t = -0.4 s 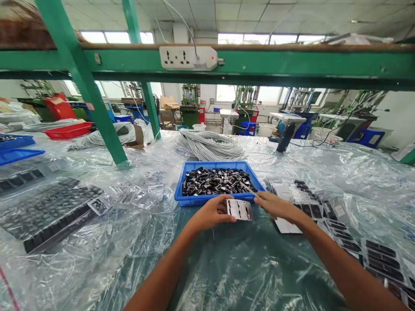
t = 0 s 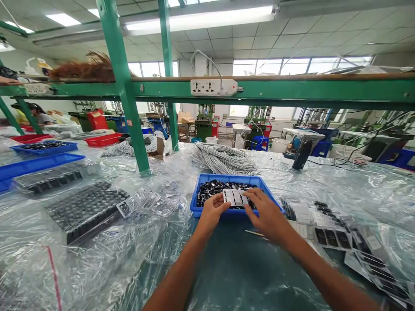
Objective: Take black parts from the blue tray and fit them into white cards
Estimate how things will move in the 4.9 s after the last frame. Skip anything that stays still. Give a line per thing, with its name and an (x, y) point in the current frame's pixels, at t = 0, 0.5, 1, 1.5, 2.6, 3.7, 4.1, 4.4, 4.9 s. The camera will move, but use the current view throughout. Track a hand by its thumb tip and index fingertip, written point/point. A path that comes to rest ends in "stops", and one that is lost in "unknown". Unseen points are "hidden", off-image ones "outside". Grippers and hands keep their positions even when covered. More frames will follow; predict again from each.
wooden stick: (269, 238) (269, 238) (269, 238) (269, 238) (269, 238) (269, 238) (269, 238) (322, 243) (375, 240)
white-backed blister card: (235, 199) (213, 191) (212, 192) (210, 191) (205, 193) (176, 186) hidden hidden hidden
white-backed blister card: (319, 251) (319, 251) (319, 251) (319, 251) (319, 251) (319, 251) (319, 251) (302, 252) (277, 254)
left hand: (233, 201)/(228, 193) (214, 193)/(212, 187) (205, 188)/(205, 189) (213, 191)/(209, 188) (204, 189)/(202, 190) (184, 190)/(176, 181) (195, 188)/(195, 179) (247, 221)/(254, 217) (272, 267)/(271, 239)
right hand: (246, 204)/(240, 196) (212, 195)/(210, 187) (224, 192)/(221, 182) (217, 195)/(212, 186) (219, 194)/(216, 183) (224, 189)/(223, 181) unknown

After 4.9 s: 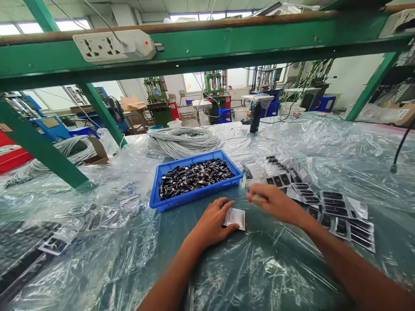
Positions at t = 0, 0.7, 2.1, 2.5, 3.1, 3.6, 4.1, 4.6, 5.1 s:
wooden stick: (272, 199) (251, 196) (250, 196) (245, 196) (252, 195) (248, 200) (257, 201) (251, 202) (251, 202)
white-backed blister card: (235, 219) (242, 227) (239, 226) (237, 224) (237, 221) (235, 224) (225, 203) (167, 182) (161, 183)
left hand: (237, 228)/(234, 205) (248, 237)/(240, 221) (246, 236)/(238, 223) (245, 234)/(238, 223) (240, 233)/(234, 218) (242, 231)/(235, 223) (223, 212)/(219, 191) (175, 185)/(176, 178) (160, 183)/(161, 182)
right hand: (246, 201)/(249, 207) (238, 187)/(246, 207) (236, 187)/(243, 207) (231, 189)/(239, 207) (240, 183)/(247, 203) (230, 196)/(239, 214) (247, 197)/(254, 201) (177, 188)/(175, 178) (182, 180)/(179, 180)

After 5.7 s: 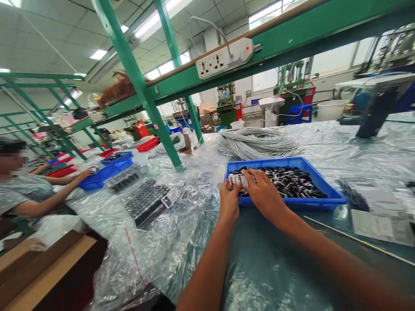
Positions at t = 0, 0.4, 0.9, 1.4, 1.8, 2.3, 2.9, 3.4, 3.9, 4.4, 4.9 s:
wooden stick: (357, 240) (357, 240) (357, 240) (357, 240) (357, 240) (388, 258) (383, 226) outside outside (400, 228) (343, 212)
white-backed blister card: (380, 228) (380, 228) (380, 228) (380, 228) (380, 228) (380, 228) (380, 228) (305, 249) (303, 248) (307, 251) (313, 248)
left hand: (243, 182)/(237, 180) (244, 185)/(238, 181) (235, 178)/(232, 176) (241, 181)/(236, 178) (206, 173)/(194, 163) (292, 217)/(285, 223) (287, 201)/(286, 213) (308, 263)/(289, 237) (309, 265)/(292, 242) (312, 277)/(293, 244) (328, 276)/(302, 239)
right hand: (245, 184)/(239, 171) (244, 187)/(238, 178) (244, 185)/(238, 173) (241, 184)/(236, 176) (269, 183)/(264, 181) (397, 263)/(368, 249) (359, 221)/(360, 230) outside outside (396, 200)/(399, 230) (322, 196)/(346, 224)

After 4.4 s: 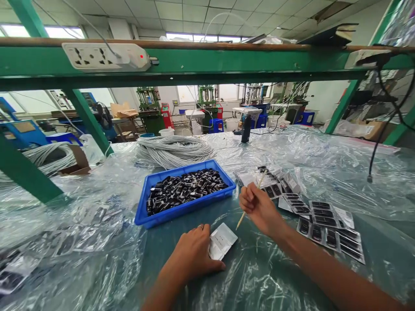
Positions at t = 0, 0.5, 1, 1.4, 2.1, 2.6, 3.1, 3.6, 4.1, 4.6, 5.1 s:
wooden stick: (250, 202) (234, 200) (238, 197) (236, 201) (234, 201) (227, 206) (225, 210) (241, 200) (232, 205) (229, 212) (233, 200)
white-backed blister card: (222, 242) (226, 236) (228, 232) (228, 232) (224, 235) (225, 237) (223, 235) (229, 231) (228, 233) (229, 235) (226, 223)
left hand: (224, 265)/(212, 243) (232, 255)/(217, 234) (230, 247)/(220, 231) (231, 243)/(221, 231) (226, 250)/(215, 234) (230, 247)/(221, 230) (229, 245)/(219, 232) (231, 251)/(222, 230) (231, 246)/(224, 231) (235, 244)/(226, 230) (224, 241)/(217, 221)
right hand: (247, 185)/(252, 202) (221, 193)/(236, 209) (224, 191)/(238, 209) (222, 193)/(232, 212) (220, 194)/(231, 212) (213, 200)/(225, 218) (211, 205)/(224, 222) (224, 196)/(236, 213) (217, 199)/(228, 218) (214, 207)/(226, 226) (225, 199)/(238, 208)

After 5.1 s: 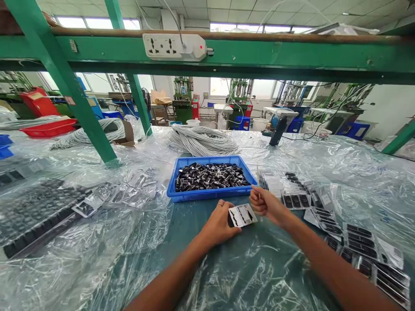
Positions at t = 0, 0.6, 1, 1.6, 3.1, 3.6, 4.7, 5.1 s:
wooden stick: (258, 195) (274, 234) stops
white-backed blister card: (242, 216) (217, 185) (201, 177) (195, 179) (192, 179) (192, 181) (165, 181) (137, 209)
left hand: (240, 230)/(236, 211) (217, 189)/(215, 182) (197, 179)/(198, 173) (189, 175)/(188, 173) (190, 177)/(187, 175) (201, 183)/(196, 176) (175, 175)/(173, 169) (183, 173)/(200, 180)
right hand: (250, 192)/(261, 204) (217, 191)/(213, 177) (200, 183)/(197, 171) (213, 175)/(209, 171) (216, 175)/(210, 165) (202, 187)/(197, 176) (235, 162)/(222, 169) (260, 171)/(247, 185)

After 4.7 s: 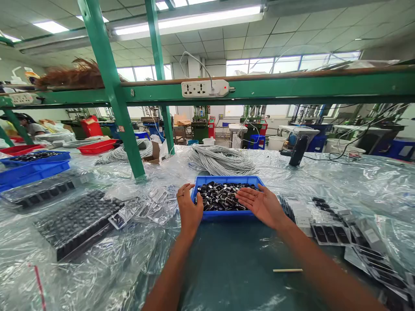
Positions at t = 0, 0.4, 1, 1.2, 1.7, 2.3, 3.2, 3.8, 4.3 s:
wooden stick: (302, 270) (302, 270) (325, 288) (333, 235) (305, 253) (303, 232) (318, 232) (305, 238) (297, 241)
white-backed blister card: (186, 197) (161, 224) stops
white-backed blister card: (303, 220) (303, 220) (303, 220) (307, 221) (276, 251) (289, 270) (286, 267) (284, 265) (279, 266)
left hand: (197, 192)/(195, 186) (207, 191)/(222, 200) (215, 196)/(224, 209) (224, 199)/(232, 211) (254, 228)/(250, 228) (290, 288)/(281, 262) unknown
right hand: (256, 182)/(243, 189) (285, 194)/(273, 209) (314, 280)/(307, 284) (305, 223)/(307, 221) (284, 261)/(270, 227) (284, 218)/(296, 247) (292, 215)/(304, 244) (282, 222)/(291, 251) (275, 234)/(293, 260)

